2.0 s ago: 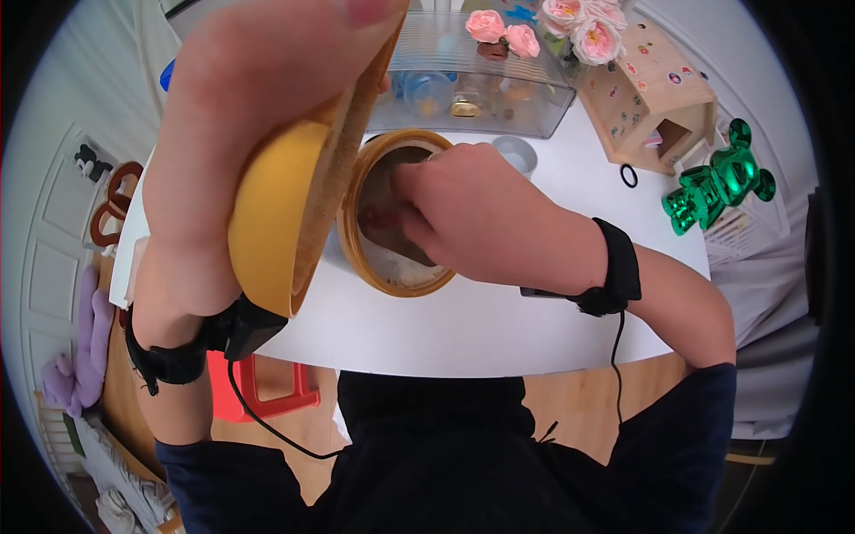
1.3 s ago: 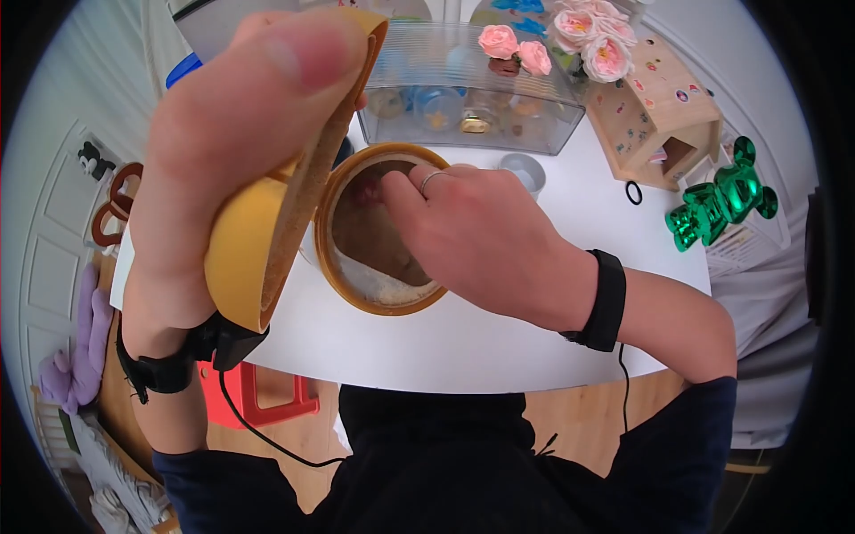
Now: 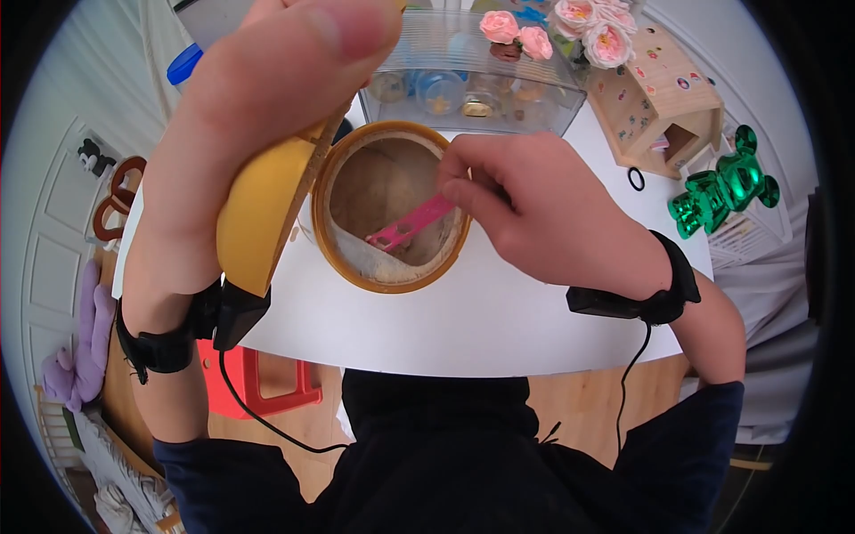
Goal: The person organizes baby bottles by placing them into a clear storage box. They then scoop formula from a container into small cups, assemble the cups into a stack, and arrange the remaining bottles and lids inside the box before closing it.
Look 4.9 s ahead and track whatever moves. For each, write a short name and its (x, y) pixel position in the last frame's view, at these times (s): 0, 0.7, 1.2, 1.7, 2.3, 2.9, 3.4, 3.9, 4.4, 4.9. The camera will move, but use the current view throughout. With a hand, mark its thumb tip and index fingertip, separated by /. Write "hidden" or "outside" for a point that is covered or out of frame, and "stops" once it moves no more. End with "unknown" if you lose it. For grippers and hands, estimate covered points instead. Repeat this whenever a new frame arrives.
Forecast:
gold can lid: (277, 194) (256, 194) (236, 163) (209, 152) (219, 151) (228, 150) (234, 152) (234, 152) (226, 150) (217, 163)
pink scoop: (413, 222) (417, 202) (413, 180) (406, 111) (556, 141) (547, 163) (548, 165) (555, 156) (532, 90) (298, 181)
left hand: (230, 13)/(341, 22) (219, 24)/(318, 29) (255, 45)/(261, 50) (173, 87)/(232, 82) (197, 77)/(240, 88) (220, 69)/(240, 90) (235, 74)/(248, 88) (231, 74)/(250, 88) (217, 75)/(245, 81) (203, 73)/(235, 77)
right hand: (466, 193)/(460, 195) (473, 157)/(486, 170) (471, 157)/(476, 183) (490, 93)/(515, 127) (588, 146)/(584, 155) (566, 189)/(575, 190) (564, 195)/(573, 194) (574, 182)/(586, 186) (571, 126)/(587, 123) (344, 165)/(356, 143)

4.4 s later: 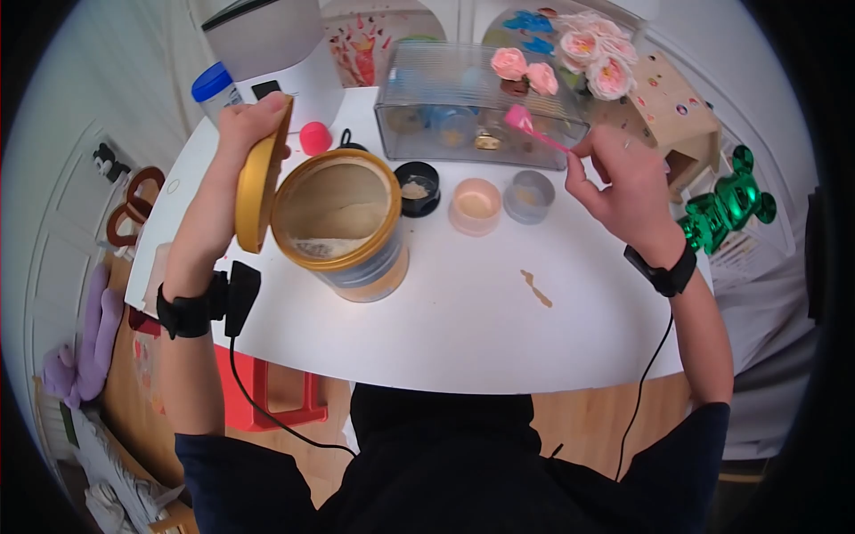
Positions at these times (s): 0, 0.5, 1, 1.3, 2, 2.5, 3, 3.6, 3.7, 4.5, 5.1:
formula can: (345, 230) (345, 230) (345, 230) (345, 230) (345, 230) (345, 230) (345, 230) (345, 230) (323, 234) (273, 196) (278, 191)
gold can lid: (262, 174) (252, 186) (267, 181) (269, 181) (273, 180) (279, 181) (283, 180) (290, 179) (286, 176) (239, 163) (244, 159)
pink scoop: (537, 132) (333, 208) (345, 225) (343, 224) (349, 217) (343, 227) (344, 226) (331, 235) (332, 226) hidden hidden
left hand: (258, 105)/(278, 109) (247, 102)/(270, 105) (281, 99)/(274, 131) (275, 112)/(278, 127) (279, 107)/(280, 130) (287, 110)/(286, 126) (289, 112)/(286, 129) (321, 146)/(295, 130) (316, 147)/(288, 129) (272, 141)/(244, 124) (272, 127)/(237, 120)
right hand: (572, 161)/(586, 159) (372, 196)/(382, 176) (371, 200)/(377, 195) (369, 208)/(388, 199) (382, 192)/(390, 186) (370, 211)/(375, 208) (378, 203)/(383, 199) (497, 191)/(519, 181) (517, 190)/(536, 184) (542, 167)/(556, 173) (569, 160)/(576, 165)

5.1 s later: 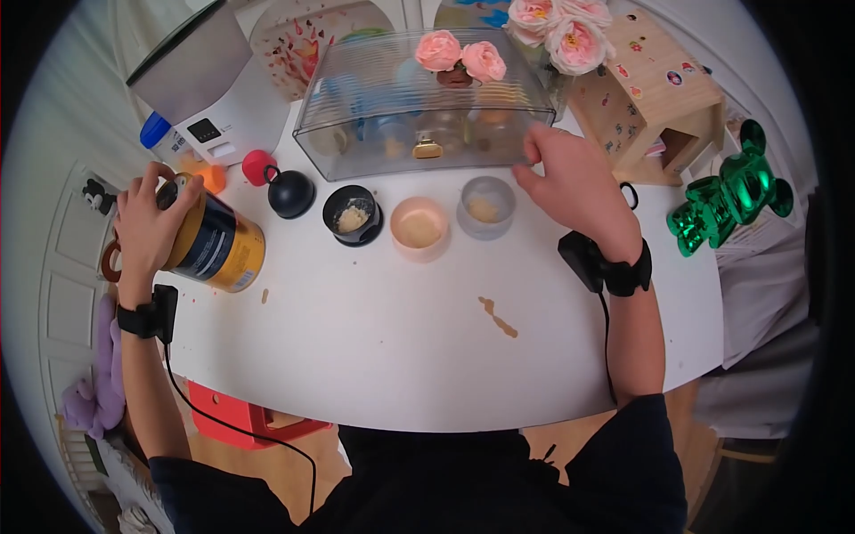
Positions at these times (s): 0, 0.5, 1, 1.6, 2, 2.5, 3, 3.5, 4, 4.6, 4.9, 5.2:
formula can: (214, 243) (218, 218) stops
pink cup: (419, 228) (419, 228) (426, 226) (409, 203) (402, 167) (402, 176) (399, 187) (397, 200) (393, 190) (399, 185) (398, 188) (394, 199)
gray-blue cup: (485, 208) (485, 208) (481, 209) (477, 197) (460, 190) (451, 203) (448, 212) (443, 223) stops
left hand: (192, 183)/(163, 179) (401, 243)/(369, 199) (421, 258)/(411, 198) (412, 239)/(397, 176) (413, 198)/(380, 144) (413, 194)/(386, 161) (401, 218)/(385, 161) (377, 243)/(402, 159) (380, 230)/(384, 155) (392, 219)/(386, 160) (397, 219)/(386, 164) (395, 234)/(380, 174)
right hand: (527, 161)/(538, 166) (520, 167)/(539, 171) (500, 240)/(500, 179) (493, 227)/(499, 174) (448, 225)/(464, 157) (438, 235)/(449, 163) (438, 246)/(447, 184) (435, 262)/(437, 197) (440, 251)/(429, 188) (460, 218)/(420, 180) (448, 237)/(426, 178) (446, 248)/(426, 191)

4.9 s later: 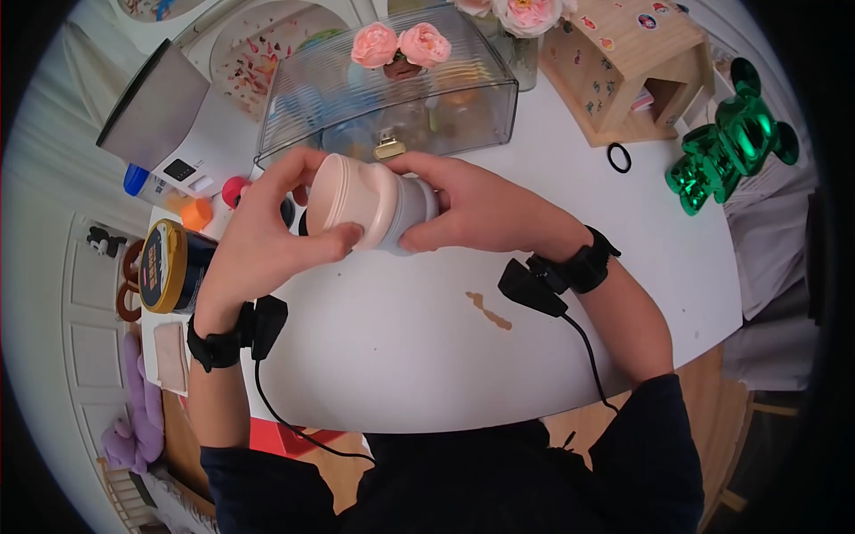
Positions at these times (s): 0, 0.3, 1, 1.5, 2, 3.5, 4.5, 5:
pink cup: (351, 202) (349, 214) (352, 204) (350, 202) (344, 212) (336, 225) (329, 235) (325, 226)
gray-blue cup: (412, 215) (410, 222) (414, 209) (410, 202) (406, 215) (398, 230) stops
left hand: (349, 237)/(335, 180) (350, 253)/(331, 191) (360, 207)/(332, 198) (353, 196)/(323, 205) (340, 249)/(326, 175) (321, 269)/(325, 182) (306, 293)/(335, 200) (326, 265)/(312, 193)
right hand: (409, 244)/(385, 182) (408, 256)/(387, 196) (408, 248)/(393, 177) (406, 238)/(401, 171) (403, 253)/(394, 182) (395, 269)/(391, 198) (390, 278)/(379, 204) (386, 279)/(374, 196)

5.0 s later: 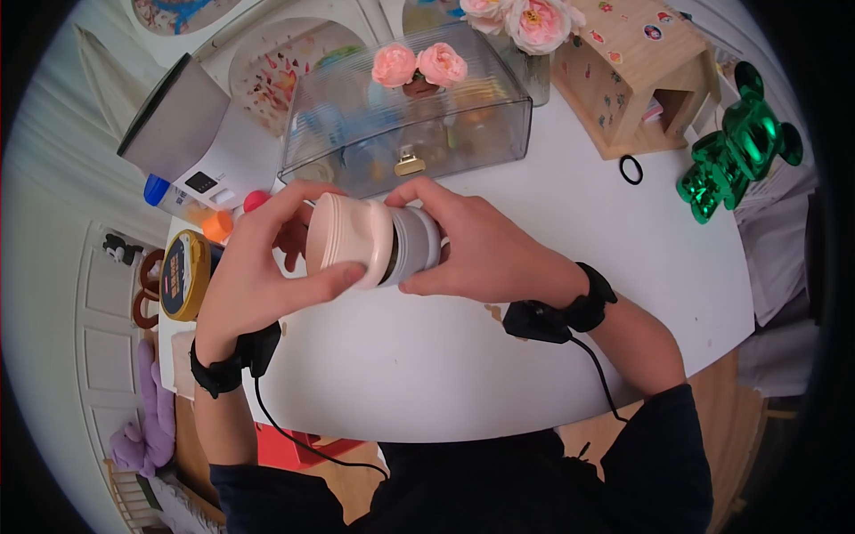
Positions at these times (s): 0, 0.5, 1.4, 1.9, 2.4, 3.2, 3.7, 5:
pink cup: (350, 240) (360, 227) (364, 212) (364, 220) (349, 230) (349, 234) (347, 237) (342, 244)
gray-blue cup: (415, 244) (419, 228) (429, 218) (427, 235) (421, 251) (413, 245) (412, 248) (403, 254)
left hand: (351, 277)/(337, 208) (370, 227)/(336, 217) (376, 198)/(326, 214) (380, 225)/(332, 197) (367, 250)/(316, 190) (362, 273)/(337, 180) (361, 238)/(331, 213) (340, 283)/(334, 197)
right hand: (408, 291)/(396, 212) (411, 267)/(416, 192) (408, 257)/(436, 184) (402, 267)/(429, 191) (382, 288)/(418, 209) (391, 281)/(423, 206) (391, 280)/(418, 204) (382, 295)/(406, 215)

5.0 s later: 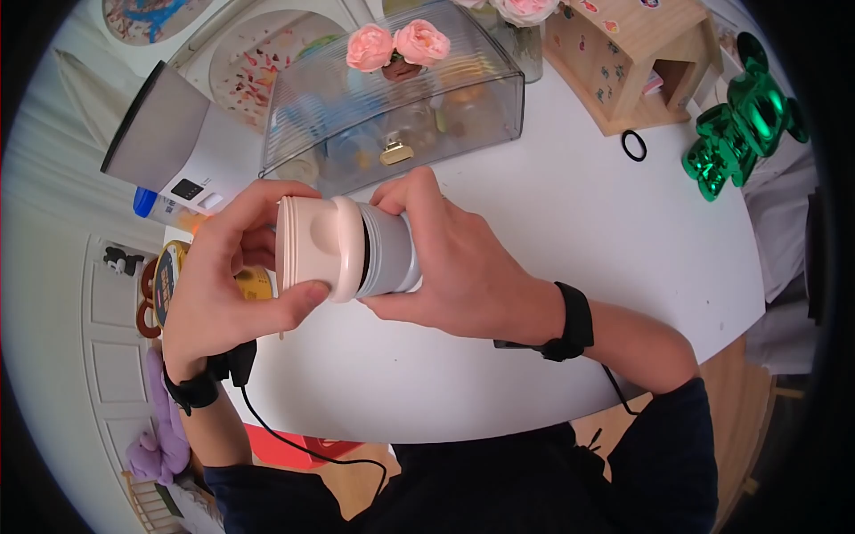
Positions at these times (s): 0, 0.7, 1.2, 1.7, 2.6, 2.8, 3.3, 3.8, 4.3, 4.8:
pink cup: (321, 248) (321, 262) (321, 250) (322, 275) (326, 298) (317, 297) (336, 245) (328, 253) (334, 244) (336, 251)
gray-blue cup: (390, 252) (390, 265) (389, 259) (388, 278) (400, 295) (402, 298) (412, 271) (409, 262) (404, 259) (404, 256)
left hand: (321, 292)/(310, 197) (323, 307)/(306, 207) (330, 268)/(306, 216) (309, 342)/(319, 226) (320, 352)/(316, 246) (324, 354)/(308, 241) (366, 271)/(293, 222) (353, 298)/(315, 204) (346, 230)/(283, 236) (353, 289)/(312, 207)
right hand: (371, 298)/(390, 210) (372, 308)/(393, 223) (380, 298)/(388, 211) (379, 312)/(383, 232) (392, 346)/(385, 255) (379, 356)/(376, 261) (361, 317)/(386, 214) (366, 313)/(384, 214) (370, 298)/(399, 212) (374, 297)/(396, 209)

